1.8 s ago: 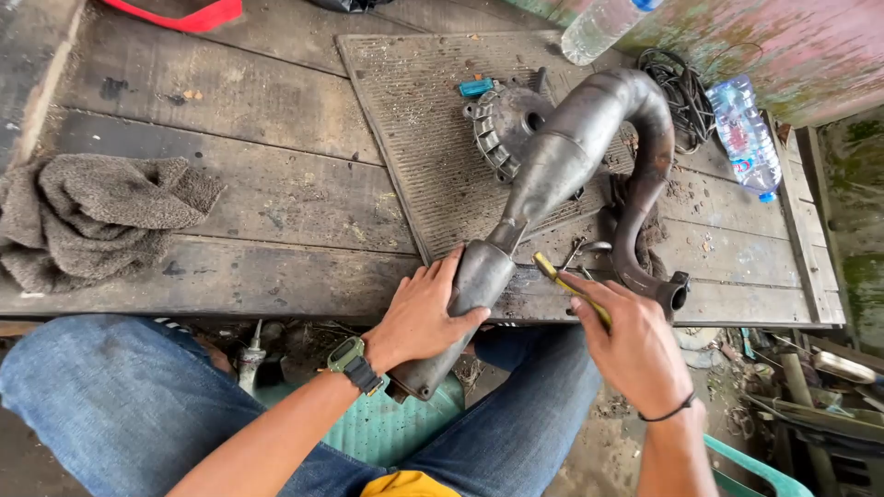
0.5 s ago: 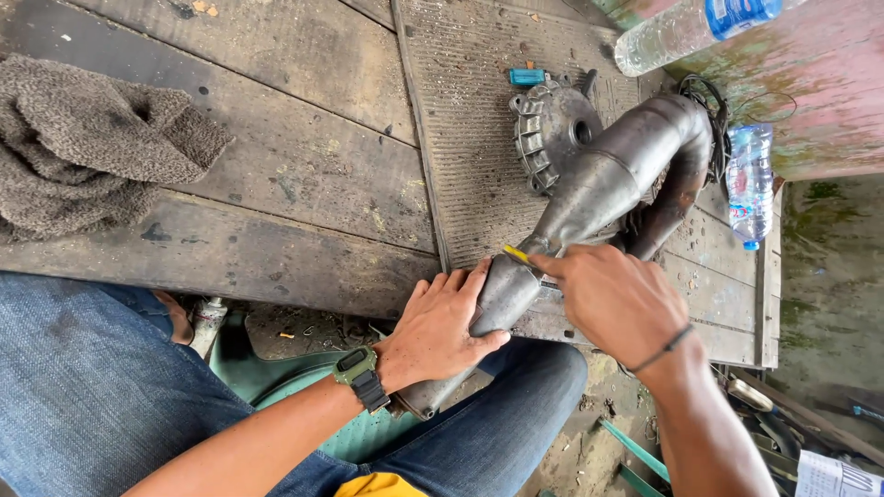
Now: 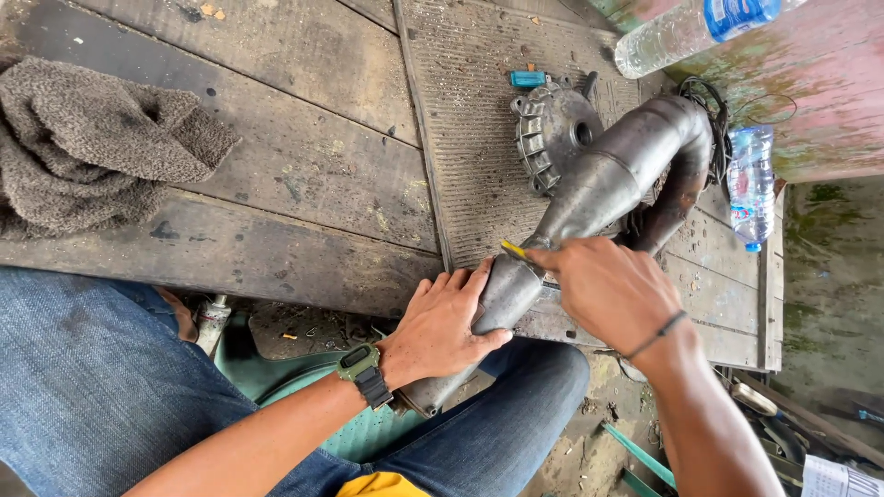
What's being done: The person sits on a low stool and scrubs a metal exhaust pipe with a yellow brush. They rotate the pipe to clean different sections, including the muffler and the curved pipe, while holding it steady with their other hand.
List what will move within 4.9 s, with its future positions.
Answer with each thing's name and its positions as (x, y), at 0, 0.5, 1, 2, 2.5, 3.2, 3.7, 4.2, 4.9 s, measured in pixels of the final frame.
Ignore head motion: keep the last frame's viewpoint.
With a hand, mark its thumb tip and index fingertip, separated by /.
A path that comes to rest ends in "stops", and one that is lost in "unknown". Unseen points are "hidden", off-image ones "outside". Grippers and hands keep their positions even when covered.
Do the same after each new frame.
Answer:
right hand: (567, 267)/(539, 272) (564, 267)/(535, 272) (581, 285)/(549, 280) (573, 273)/(548, 271) (572, 272)/(545, 268) (582, 283)/(550, 280) (565, 268)/(532, 266) (586, 289)/(540, 287) (569, 278)/(530, 275)

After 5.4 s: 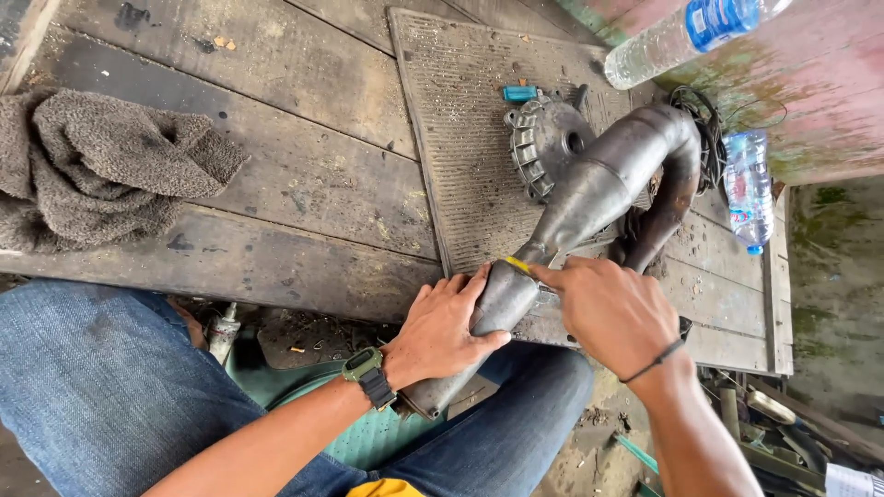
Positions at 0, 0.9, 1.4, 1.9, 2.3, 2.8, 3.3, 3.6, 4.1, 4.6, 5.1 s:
metal exhaust pipe: (590, 195) (591, 199) (608, 212) (630, 228) (628, 226) (622, 226) (609, 226) (608, 226) (606, 225) (600, 225) (607, 220)
yellow brush: (526, 268) (618, 327) (610, 391) (553, 342) (495, 364) (454, 387) (435, 408) (435, 396) (425, 415) (429, 413) (440, 413)
left hand: (507, 339)/(486, 263) (507, 338)/(507, 257) (511, 333)/(503, 258) (457, 425)/(427, 345) (464, 436)/(417, 357) (450, 430)/(416, 356) (431, 423)/(407, 351) (432, 426)/(405, 352) (429, 424)/(404, 351) (423, 422)/(400, 351) (420, 417)/(403, 351)
right hand: (570, 290)/(539, 286) (626, 346)/(613, 315) (609, 409)/(611, 373) (557, 370)/(562, 335) (499, 391)/(502, 366) (463, 410)/(465, 387) (447, 426)/(448, 406) (441, 412)/(436, 402) (435, 422)/(430, 441) (444, 423)/(442, 461) (457, 417)/(449, 462)

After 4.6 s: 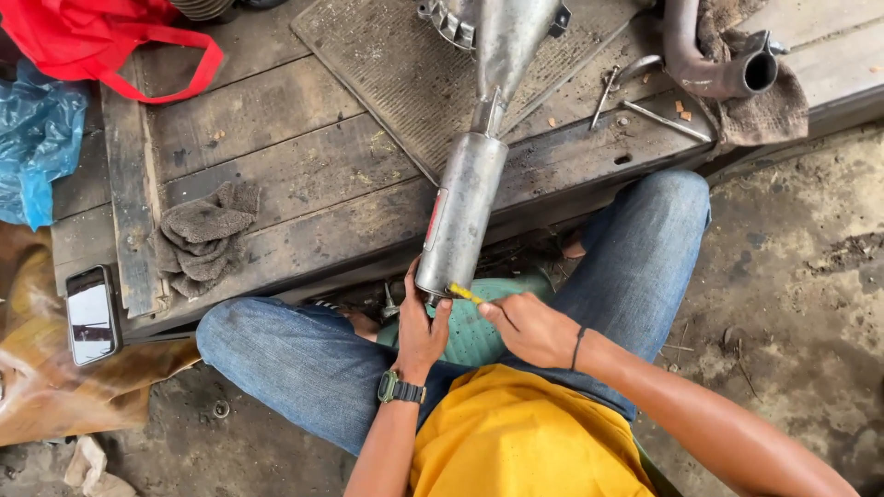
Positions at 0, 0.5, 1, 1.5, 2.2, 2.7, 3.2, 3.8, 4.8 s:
metal exhaust pipe: (511, 30) (512, 20) (511, 20) (511, 20) (502, 17) (495, 20) (496, 18) (498, 16) (468, 27)
yellow brush: (471, 297) (467, 290) (470, 278) (477, 260) (478, 264) (462, 276) (484, 280) (485, 261) (522, 206)
left hand: (444, 301)/(422, 260) (446, 300)/(423, 259) (446, 300)/(423, 260) (446, 299)/(423, 258) (446, 296)/(420, 255) (452, 295)/(421, 254) (446, 297)/(422, 257) (457, 301)/(420, 256) (467, 306)/(451, 272)
right hand: (485, 299)/(511, 333) (481, 287)/(503, 329) (482, 286)/(503, 319) (484, 281)/(515, 293) (491, 280)/(521, 295) (479, 287)/(505, 288) (486, 294)/(521, 316) (498, 285)/(509, 278) (555, 237)/(538, 202)

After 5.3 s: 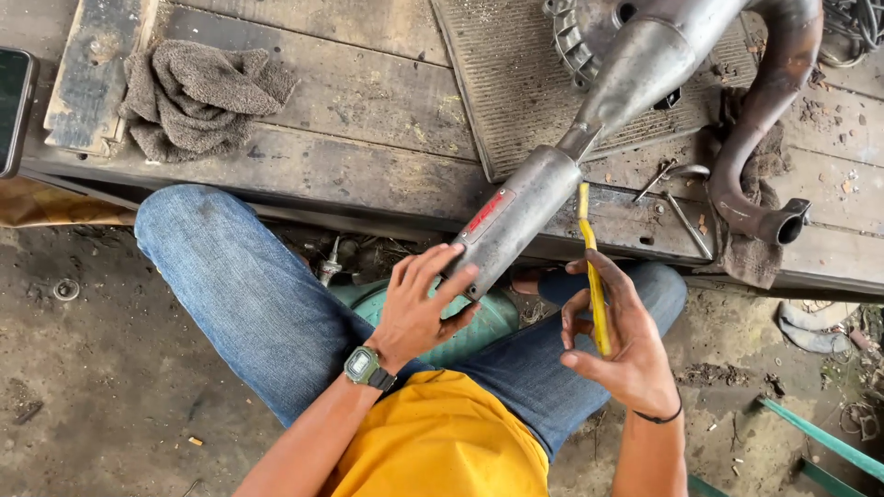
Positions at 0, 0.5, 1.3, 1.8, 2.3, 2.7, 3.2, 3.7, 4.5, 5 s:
metal exhaust pipe: (641, 61) (638, 59) (629, 58) (629, 61) (632, 62) (634, 63) (632, 73) (616, 102) (574, 142) (574, 142)
yellow brush: (593, 273) (523, 310) (566, 280) (570, 270) (545, 251) (556, 248) (533, 294) (507, 314) (616, 300) (607, 292)
left hand: (479, 303)/(474, 270) (484, 306)/(448, 232) (479, 307)/(448, 235) (477, 305)/(450, 237) (476, 304)/(450, 237) (476, 301)/(450, 237) (477, 304)/(452, 237) (462, 293)/(453, 238) (402, 246)/(420, 230) (415, 297)/(391, 314)
right hand: (562, 357)/(588, 256) (548, 312)/(519, 340) (597, 266)/(578, 304) (591, 270)/(583, 267) (556, 228)/(568, 230) (575, 229)/(585, 231) (563, 287)/(566, 304) (529, 340)/(518, 310) (612, 330)/(607, 323) (610, 315)/(602, 310)

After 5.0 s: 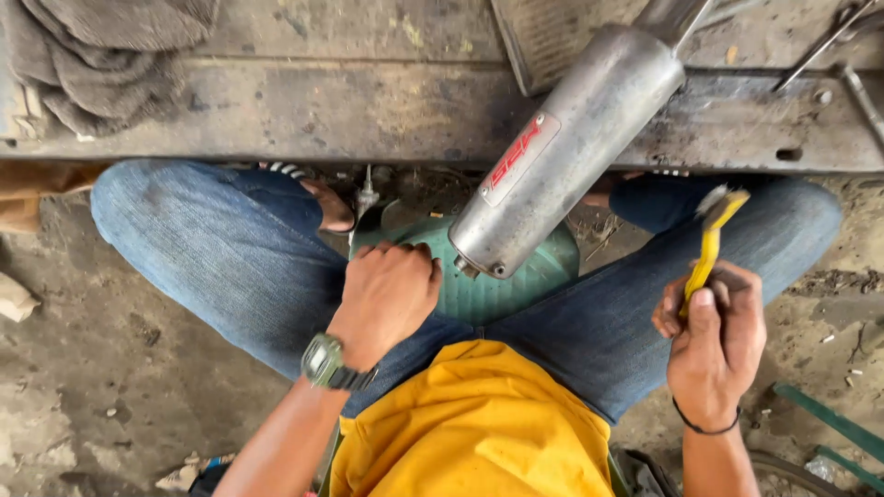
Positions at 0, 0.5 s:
yellow brush: (707, 254) (754, 256)
left hand: (436, 261)/(409, 282) (455, 221)/(450, 217)
right hand: (707, 292)/(695, 278) (751, 289)/(737, 275)

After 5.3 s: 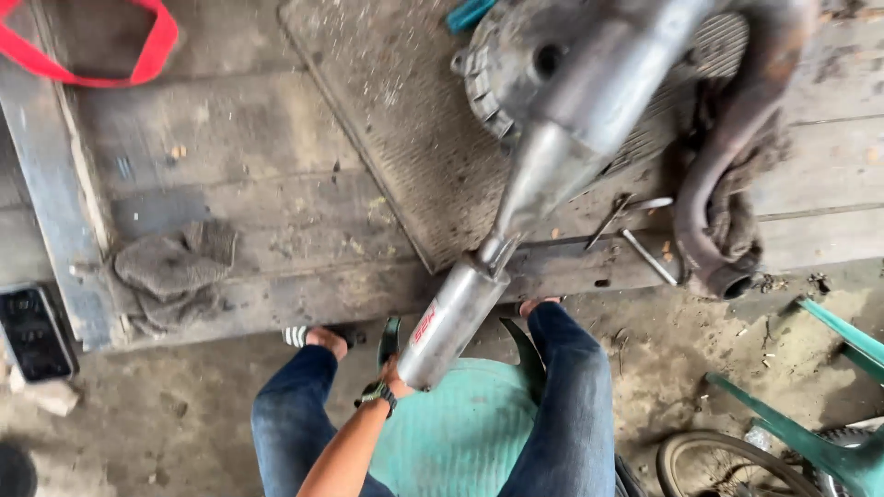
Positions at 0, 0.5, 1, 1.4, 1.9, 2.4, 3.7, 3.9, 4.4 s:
metal exhaust pipe: (555, 163) (555, 163) (555, 163) (552, 164) (556, 168) (547, 159) (555, 153) (565, 131) (563, 145)
yellow brush: hidden hidden (630, 351) (511, 334) (480, 348) (466, 369) (463, 340) (457, 350) (406, 364)
green plastic stool: (456, 428) (472, 353) (474, 317) (459, 340) stops
left hand: (404, 364)/(396, 350) (414, 314)/(404, 321) (424, 279)/(419, 260) (404, 352)/(410, 321) (400, 358)/(418, 339) (403, 350)/(434, 341) (396, 370)/(405, 330) (402, 349)/(402, 311) (399, 368)/(398, 312)

